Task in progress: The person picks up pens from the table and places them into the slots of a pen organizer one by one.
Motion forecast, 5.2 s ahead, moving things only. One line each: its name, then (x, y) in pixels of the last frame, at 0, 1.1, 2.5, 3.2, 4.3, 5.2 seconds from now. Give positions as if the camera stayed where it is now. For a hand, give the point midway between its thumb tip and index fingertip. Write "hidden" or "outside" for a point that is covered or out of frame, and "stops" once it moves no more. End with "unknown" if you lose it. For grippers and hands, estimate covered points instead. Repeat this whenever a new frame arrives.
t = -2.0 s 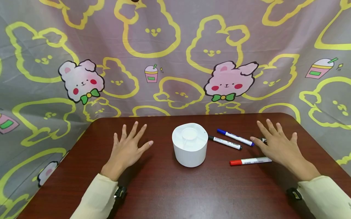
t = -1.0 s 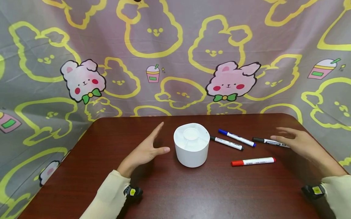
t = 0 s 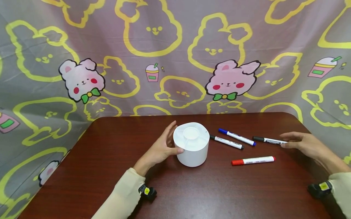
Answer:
black-capped marker: (274, 142) (274, 142) (276, 130) (269, 125) (241, 123) (220, 124)
right hand: (281, 140) (282, 145) (278, 129) (275, 121) (244, 113) (227, 113)

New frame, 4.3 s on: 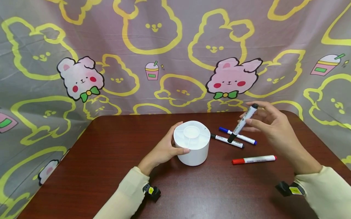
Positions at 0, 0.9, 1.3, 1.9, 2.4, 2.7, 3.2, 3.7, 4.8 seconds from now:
black-capped marker: (243, 123) (220, 123) (211, 129) (207, 136) (204, 139) (203, 140) (203, 140) (197, 145) (197, 145)
right hand: (246, 112) (229, 113) (219, 119) (213, 126) (209, 131) (207, 133) (208, 134) (216, 132) (243, 131)

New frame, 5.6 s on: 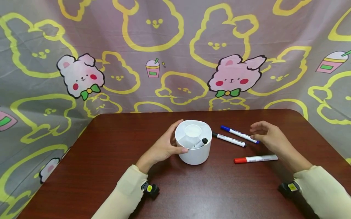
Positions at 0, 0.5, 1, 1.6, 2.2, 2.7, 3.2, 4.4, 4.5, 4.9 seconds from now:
blue-capped marker: (240, 134) (240, 134) (240, 133) (238, 134) (239, 129) (243, 126) (249, 124) (243, 119) (242, 119) (240, 117)
right hand: (250, 132) (248, 134) (248, 137) (248, 138) (250, 130) (253, 123) (256, 117) (248, 110) (249, 108) (250, 106)

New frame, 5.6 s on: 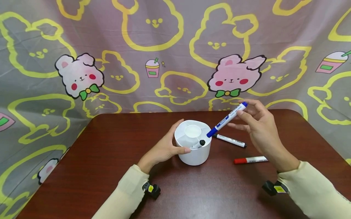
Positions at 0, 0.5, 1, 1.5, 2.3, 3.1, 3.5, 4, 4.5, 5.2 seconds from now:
blue-capped marker: (227, 120) (221, 124) (215, 126) (211, 131) (207, 136) (205, 139) stops
right hand: (238, 107) (228, 109) (220, 112) (214, 119) (211, 126) (220, 127) (229, 132) (233, 134) (236, 137) (236, 142)

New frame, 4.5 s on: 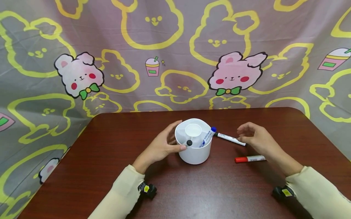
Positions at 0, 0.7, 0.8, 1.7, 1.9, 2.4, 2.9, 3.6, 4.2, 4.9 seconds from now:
black-capped marker: (230, 139) (229, 138) (229, 138) (228, 131) (228, 131) (231, 131) (231, 128) (232, 122) (229, 118) (216, 124)
right hand: (237, 136) (237, 141) (237, 141) (238, 129) (238, 127) (239, 121) (239, 117) (243, 107) (242, 104) (227, 109)

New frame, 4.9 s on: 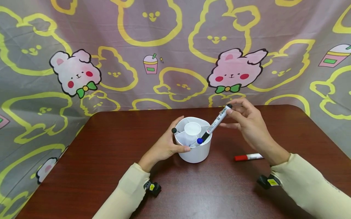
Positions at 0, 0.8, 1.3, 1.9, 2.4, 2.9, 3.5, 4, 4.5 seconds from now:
black-capped marker: (216, 123) (208, 128) (207, 132) (205, 138) stops
left hand: (188, 131) (187, 132) (186, 132) (186, 131) (185, 132) (184, 132) (179, 130) stops
right hand: (226, 107) (213, 115) (210, 122) (213, 123) (229, 126) (243, 132) (260, 140) (267, 148) (267, 153)

